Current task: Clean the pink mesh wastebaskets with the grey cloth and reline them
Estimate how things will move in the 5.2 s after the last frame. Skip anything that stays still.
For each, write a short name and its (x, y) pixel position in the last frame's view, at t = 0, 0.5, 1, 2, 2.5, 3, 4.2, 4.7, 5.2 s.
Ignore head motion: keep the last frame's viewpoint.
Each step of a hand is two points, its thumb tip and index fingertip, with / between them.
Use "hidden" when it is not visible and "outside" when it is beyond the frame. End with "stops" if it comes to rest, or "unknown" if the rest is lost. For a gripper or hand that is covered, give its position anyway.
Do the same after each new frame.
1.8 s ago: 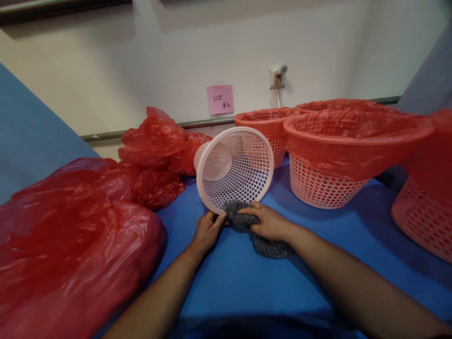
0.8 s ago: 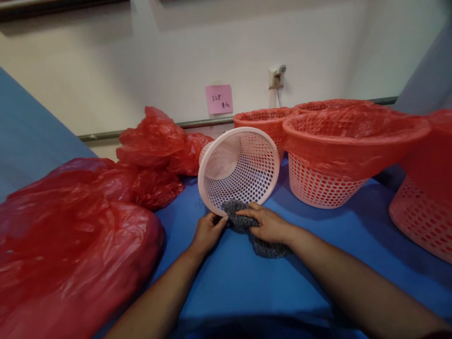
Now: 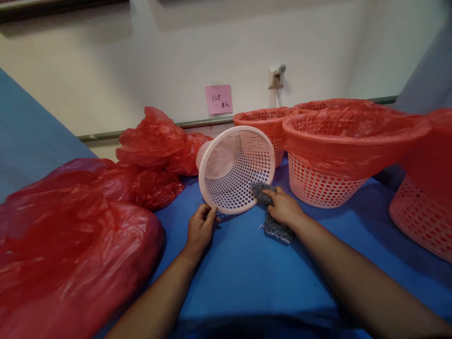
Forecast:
grey cloth: (270, 211) (258, 220) (253, 224) (257, 217) (269, 211) (272, 206) (265, 208) (254, 227) (258, 237)
left hand: (218, 208)/(217, 213) (221, 209)/(221, 213) (225, 212)/(224, 214) (227, 214)/(226, 214) (222, 210)/(221, 213) (220, 210)/(219, 214) (222, 211)/(220, 214) (227, 215)/(227, 218) (229, 216)/(228, 219)
right hand: (271, 207)/(261, 191) (260, 219)/(245, 205) (256, 225)/(239, 210) (261, 221)/(245, 206) (271, 209)/(259, 194) (274, 203)/(266, 189) (270, 207)/(256, 188) (257, 230)/(239, 212) (254, 235)/(236, 218)

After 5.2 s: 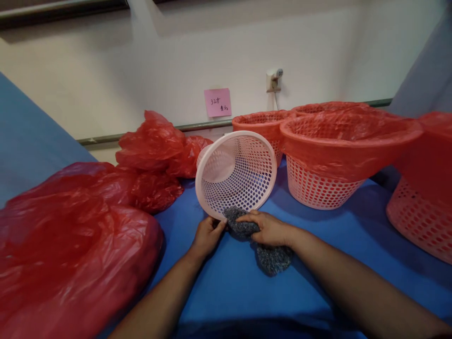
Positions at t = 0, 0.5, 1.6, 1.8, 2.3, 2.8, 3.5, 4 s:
grey cloth: (258, 239) (254, 225) (265, 212) (251, 225) (249, 222) (266, 210) (259, 215) (272, 204)
left hand: (229, 219)/(227, 221) (227, 217)/(225, 218) (220, 214)/(217, 217) (228, 219)/(226, 218) (226, 218)/(223, 219) (217, 214)/(214, 217) (220, 214)/(218, 216) (214, 212)/(210, 216)
right hand: (254, 238)/(236, 221) (259, 230)/(241, 212) (270, 213)/(257, 198) (257, 233)/(236, 216) (259, 230)/(240, 214) (271, 212)/(257, 196) (267, 220)/(250, 206) (278, 204)/(264, 189)

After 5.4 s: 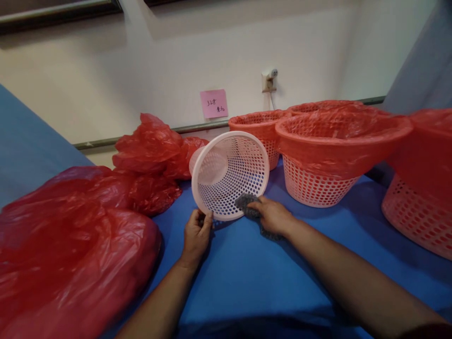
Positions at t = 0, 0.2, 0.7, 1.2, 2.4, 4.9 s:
pale pink mesh wastebasket: (230, 174) (229, 175) (231, 174) (231, 174) (227, 176) (220, 181)
grey cloth: (256, 215) (249, 222) (248, 218) (261, 208) (268, 199) (258, 186)
left hand: (213, 212)/(210, 217) (224, 218)/(221, 218) (223, 217)/(221, 219) (214, 213)/(212, 216) (203, 210)/(202, 220) (194, 215)/(187, 202)
right hand: (264, 217)/(247, 206) (259, 227)/(238, 215) (260, 225)/(240, 213) (267, 211)/(253, 198) (273, 202)/(260, 189) (260, 172)/(263, 161)

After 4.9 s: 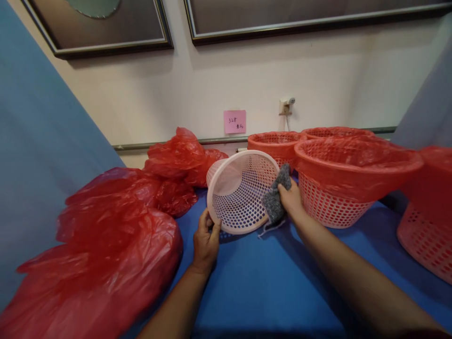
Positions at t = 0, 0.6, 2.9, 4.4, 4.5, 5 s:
grey cloth: (276, 199) (260, 269) (218, 185) (281, 259) (292, 241) (246, 174)
left hand: (219, 219)/(212, 206) (221, 218)/(211, 205) (219, 221)/(212, 205) (219, 219)/(214, 204) (217, 216)/(213, 204) (208, 223)/(215, 206)
right hand: (279, 185)/(281, 176) (241, 239)/(238, 242) (221, 191)/(209, 178) (271, 234)/(269, 237) (285, 220)/(284, 220) (250, 186)/(239, 169)

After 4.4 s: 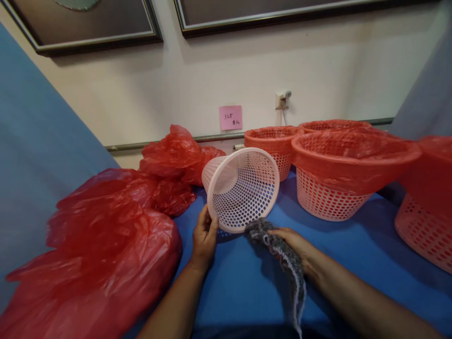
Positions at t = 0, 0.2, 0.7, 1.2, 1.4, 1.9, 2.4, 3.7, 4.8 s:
grey cloth: (280, 254) (291, 236) (242, 171) (270, 187) (279, 193) (231, 227) (243, 248) (274, 199) (234, 242)
left hand: (216, 217)/(211, 202) (214, 214)/(211, 202) (206, 222)/(213, 204) (214, 218)/(214, 203) (223, 218)/(216, 203) (210, 219)/(214, 204) (217, 217)/(212, 203) (221, 218)/(214, 202) (208, 224)/(215, 204)
right hand: (270, 230)/(268, 233) (284, 215)/(282, 215) (246, 183)/(235, 166) unknown

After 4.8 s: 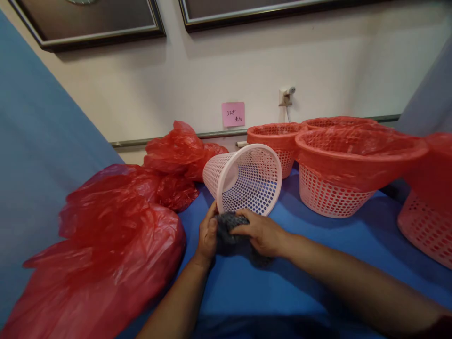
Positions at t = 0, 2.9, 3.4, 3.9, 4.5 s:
pale pink mesh wastebasket: (243, 182) (260, 180) stops
grey cloth: (237, 235) (294, 228) (314, 219) stops
small crumpled red plastic bag: (176, 191) hidden (215, 211) (218, 226) (242, 235)
right hand: (249, 233)/(232, 230) (290, 210)/(286, 203) (289, 225)/(276, 220) (279, 241)/(267, 234) (283, 237)/(275, 235)

